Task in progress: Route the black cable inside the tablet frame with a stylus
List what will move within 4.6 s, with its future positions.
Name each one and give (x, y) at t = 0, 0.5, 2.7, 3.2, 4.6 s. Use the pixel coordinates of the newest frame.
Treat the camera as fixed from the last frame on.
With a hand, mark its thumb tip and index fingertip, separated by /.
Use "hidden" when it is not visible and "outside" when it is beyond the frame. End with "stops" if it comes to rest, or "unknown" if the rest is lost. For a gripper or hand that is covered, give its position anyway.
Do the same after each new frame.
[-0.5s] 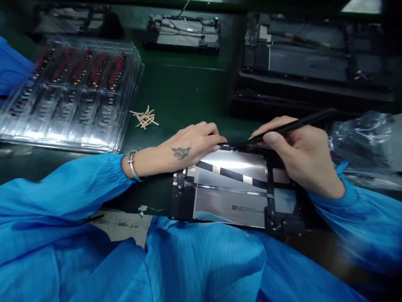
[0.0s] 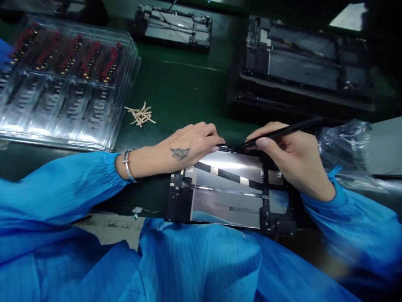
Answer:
black stylus-like tweezers: (280, 133) (280, 133) (252, 150) (271, 136) (258, 140)
thin black flex cable: hidden hidden hidden (234, 117) (226, 133)
left hand: (219, 149)/(222, 145) (218, 149)/(222, 145) (180, 71)/(195, 78) (230, 189)/(235, 189) (225, 131)/(224, 126)
right hand: (254, 137)/(247, 140) (255, 136)/(249, 140) (245, 136)/(232, 153) (239, 146)/(236, 149) (225, 148)/(224, 147)

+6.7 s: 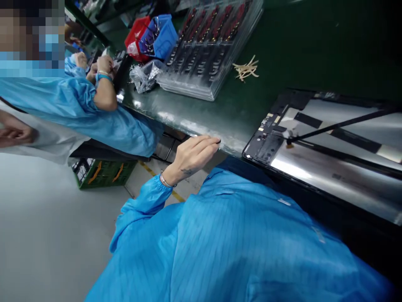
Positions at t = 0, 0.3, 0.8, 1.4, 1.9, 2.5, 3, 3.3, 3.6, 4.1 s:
thin black flex cable: hidden (384, 95) hidden hidden outside outside outside outside outside outside
left hand: (214, 151)/(218, 150) (248, 133)/(260, 125) outside unknown

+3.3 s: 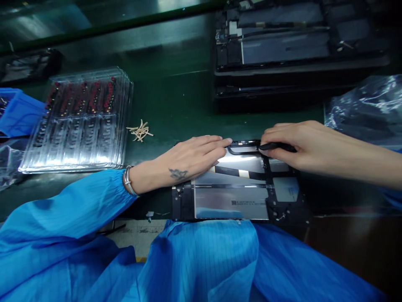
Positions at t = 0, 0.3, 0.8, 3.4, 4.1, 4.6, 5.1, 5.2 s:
black stylus-like tweezers: (277, 147) (285, 141) (274, 149) hidden (393, 186) (385, 179) hidden (362, 276)
black tablet frame: (237, 181) (237, 181) (237, 181) hidden (294, 148) (289, 149) (239, 189) (248, 201)
left hand: (217, 162)/(223, 156) (220, 162)/(231, 147) (219, 163)/(231, 150) unknown

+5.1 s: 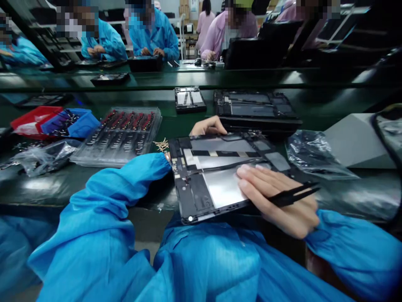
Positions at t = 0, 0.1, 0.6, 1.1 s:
black stylus-like tweezers: (292, 195) (290, 199) (245, 204) (256, 184)
black tablet frame: (232, 174) (238, 180) (227, 185) (178, 156)
left hand: (229, 141)/(225, 133) (222, 148)/(223, 136) (188, 162)/(188, 156) (140, 142)/(133, 126)
right hand: (258, 193)/(244, 180) (257, 205)/(238, 195) (239, 211)/(223, 202) (229, 192)/(221, 184)

